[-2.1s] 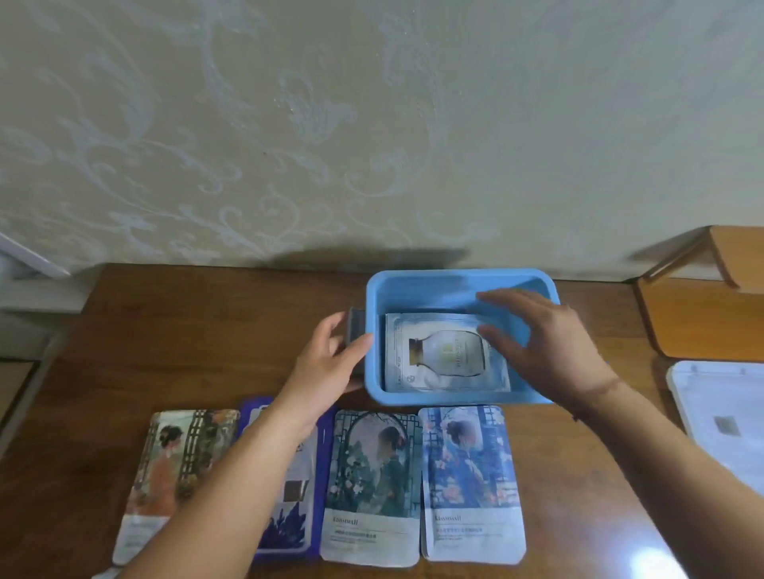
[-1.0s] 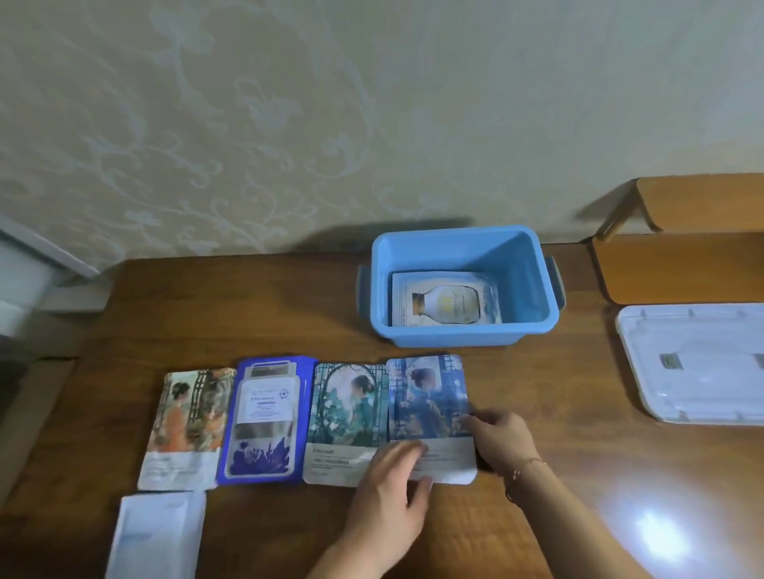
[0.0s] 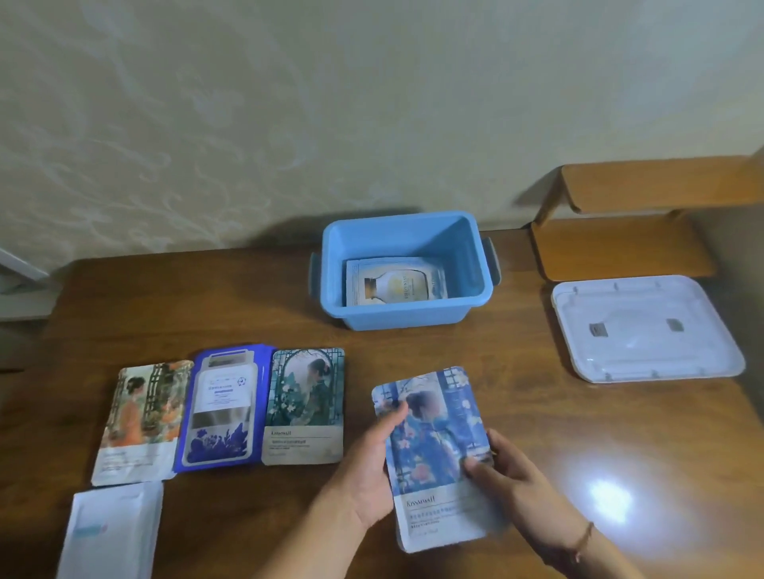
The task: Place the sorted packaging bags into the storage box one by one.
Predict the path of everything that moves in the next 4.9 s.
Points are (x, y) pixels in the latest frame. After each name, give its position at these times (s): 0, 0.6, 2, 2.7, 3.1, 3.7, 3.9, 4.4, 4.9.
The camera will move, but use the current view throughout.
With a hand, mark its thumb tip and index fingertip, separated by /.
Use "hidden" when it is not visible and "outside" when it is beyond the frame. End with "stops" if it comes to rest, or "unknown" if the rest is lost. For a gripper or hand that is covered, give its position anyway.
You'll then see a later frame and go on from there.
blue illustrated packaging bags: (437, 460) (412, 281) (394, 291) (392, 283) (398, 288) (384, 280) stops
green illustrated packaging bags: (304, 405) (304, 405) (304, 405) (304, 405) (304, 405) (304, 405) (307, 401) (304, 400) (351, 430)
left hand: (416, 410)/(436, 419) (343, 271)/(336, 250) (330, 253)/(340, 249) (352, 287)/(367, 243) (348, 295)/(380, 247) (237, 347)/(243, 335) (300, 446)/(302, 418) (302, 441)/(300, 410) (338, 377)/(349, 360)
right hand: (462, 461)/(453, 442) (448, 284)/(449, 258) (383, 266)/(435, 266) (428, 306)/(399, 251) (426, 308)/(398, 251) (366, 358)/(367, 347) (343, 402)/(347, 395) (312, 403)/(318, 397) (368, 412)/(371, 404)

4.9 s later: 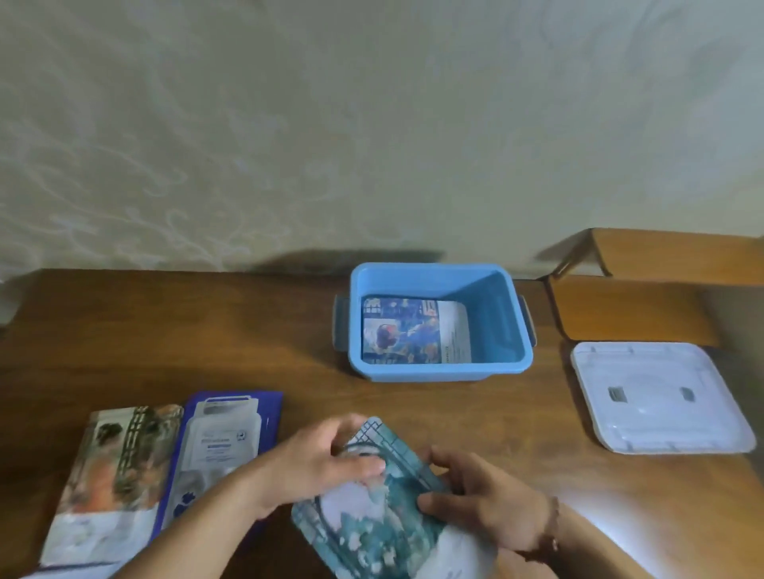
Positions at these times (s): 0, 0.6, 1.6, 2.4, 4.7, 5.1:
green illustrated packaging bags: (392, 519) (444, 312) (423, 330) (425, 321) stops
purple and silver packaging bags: (218, 456) (218, 456) (218, 456) (218, 456) hidden (451, 309)
left hand: (391, 464)/(381, 427) (400, 285)/(402, 277) (378, 356)/(404, 286) (320, 308)/(316, 285) unknown
right hand: (413, 499)/(408, 484) (476, 306)/(466, 295) (449, 335)/(452, 291) (459, 300)/(464, 287) unknown

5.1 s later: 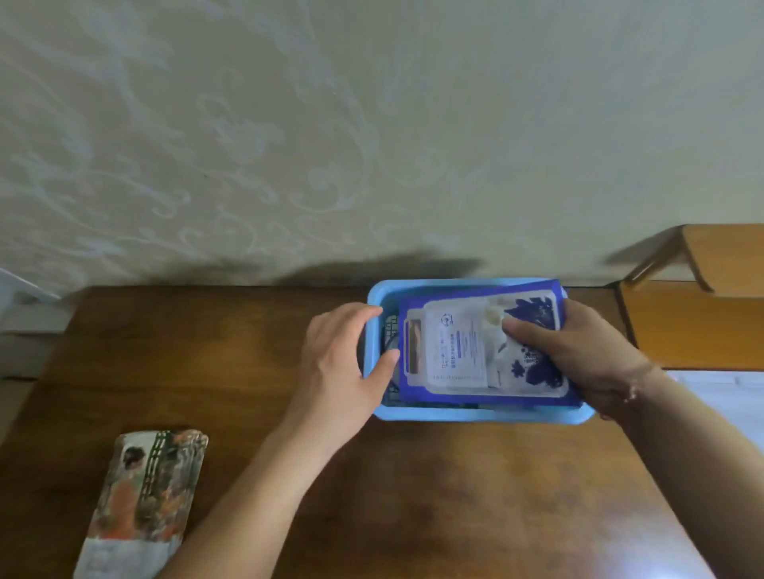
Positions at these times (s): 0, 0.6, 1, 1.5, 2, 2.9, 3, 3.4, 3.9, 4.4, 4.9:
purple and silver packaging bags: (485, 344) (460, 356) (456, 365) (450, 370) (454, 369) (452, 368) (452, 369) (451, 370) (450, 366) (500, 341) (500, 341)
orange illustrated packaging bags: (141, 506) (141, 506) (141, 506) (141, 506) (141, 506) (141, 506) (141, 506) (141, 506) (141, 506) (141, 506) (117, 522)
left hand: (392, 348)/(377, 313) (408, 390)/(405, 316) (427, 338)/(415, 313) (405, 405)/(421, 306) (413, 377)/(412, 303) (408, 360)/(403, 300) (406, 369)/(402, 311) (400, 380)/(396, 315) (398, 378)/(385, 314) (95, 494)/(77, 471) (98, 481)/(101, 474)
right hand: (503, 322)/(500, 323) (474, 371)/(507, 311) (483, 387)/(498, 322) (466, 406)/(489, 311) (484, 369)/(491, 298) (480, 347)/(503, 329) (484, 344)/(492, 345) (483, 356)/(476, 353) (488, 360)/(492, 354) (294, 469)/(301, 461) (158, 507)/(159, 514)

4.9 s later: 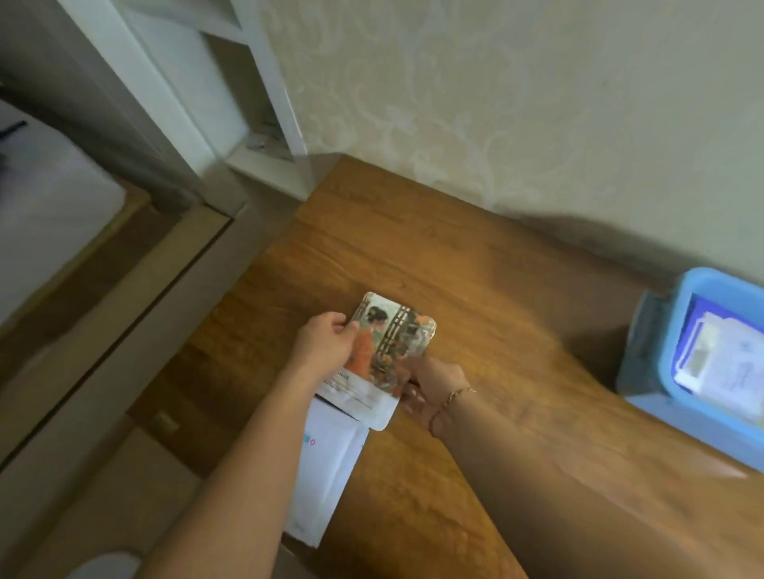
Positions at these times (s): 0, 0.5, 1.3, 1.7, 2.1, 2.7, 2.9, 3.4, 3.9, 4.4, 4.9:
orange illustrated packaging bags: (376, 359) (491, 371) outside outside outside outside outside outside outside outside outside
left hand: (353, 320)/(343, 315) (439, 343)/(442, 341) outside outside (740, 394)/(759, 302) (716, 399)/(756, 304) (758, 390)/outside (748, 380)/(757, 301) (753, 358)/outside (698, 373)/(747, 321) (665, 370)/(750, 314)
right hand: (401, 365)/(398, 370) (476, 367)/(488, 354) outside outside outside outside outside outside outside outside outside

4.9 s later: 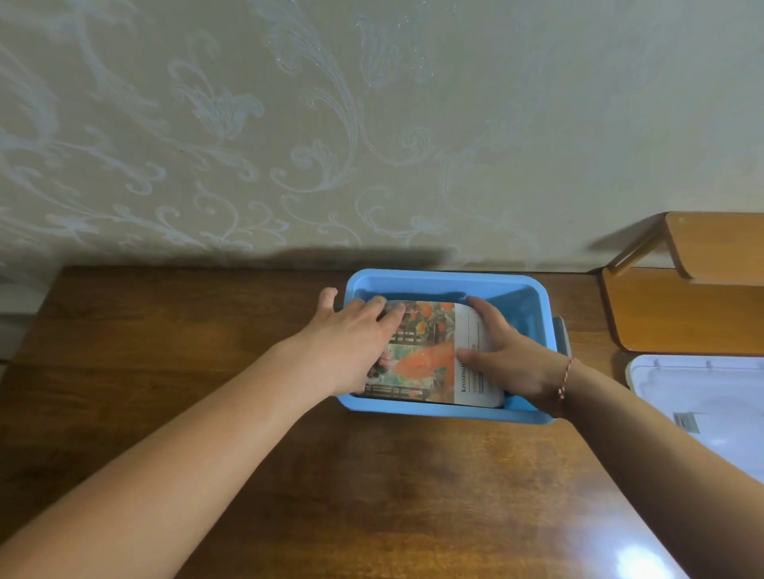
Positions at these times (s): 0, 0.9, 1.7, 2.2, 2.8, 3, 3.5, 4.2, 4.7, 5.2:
orange illustrated packaging bags: (430, 355) (430, 354) (440, 354) (430, 354) (425, 357) (427, 358) (430, 355) (414, 354) (420, 356) (418, 365)
left hand: (361, 374)/(403, 295) (415, 346)/(419, 280) (443, 377)/(441, 292) (415, 379)/(419, 289) (413, 364)/(408, 285) (413, 364)/(407, 284) (379, 331)/(363, 260) (370, 372)/(360, 301) (381, 367)/(390, 293) (386, 347)/(388, 298)
right hand: (453, 348)/(463, 294) (462, 322)/(469, 324) (463, 375)/(471, 284) (454, 385)/(449, 304) (465, 340)/(464, 346) (478, 343)/(481, 321) (511, 357)/(520, 299) (428, 356)/(460, 297) (428, 358)/(445, 299) (411, 357)/(437, 310)

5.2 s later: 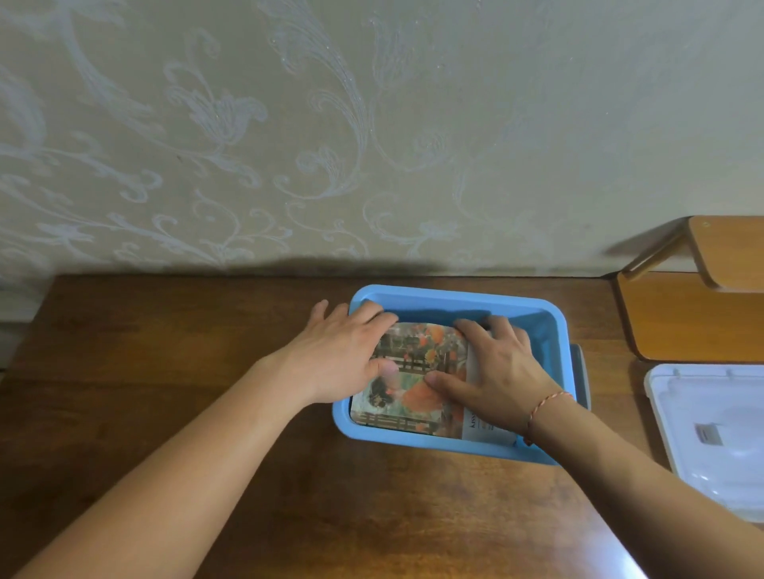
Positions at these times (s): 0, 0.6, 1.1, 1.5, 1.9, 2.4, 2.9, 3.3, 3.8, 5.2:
blue plastic storage box: (456, 372) (451, 393) (451, 400) stops
orange illustrated packaging bags: (432, 381) (434, 403) (428, 406) (429, 410) (434, 411) (434, 411) (428, 412) (439, 413) (429, 413) (424, 409)
left hand: (398, 361)/(398, 309) (411, 414)/(397, 319) (407, 413)/(391, 322) (403, 383)/(392, 333) (400, 382)/(393, 319) (371, 390)/(365, 327) (358, 422)/(361, 350) (371, 422)/(359, 333) (375, 422)/(362, 339) (370, 357)/(338, 317)
right hand: (425, 372)/(449, 321) (447, 369)/(483, 319) (452, 370)/(445, 394) (458, 378)/(450, 392) (461, 377)/(455, 385) (460, 382)/(469, 380) (468, 399)/(473, 382) (480, 406)/(490, 385) (486, 418)/(487, 390) (484, 339)/(456, 390)

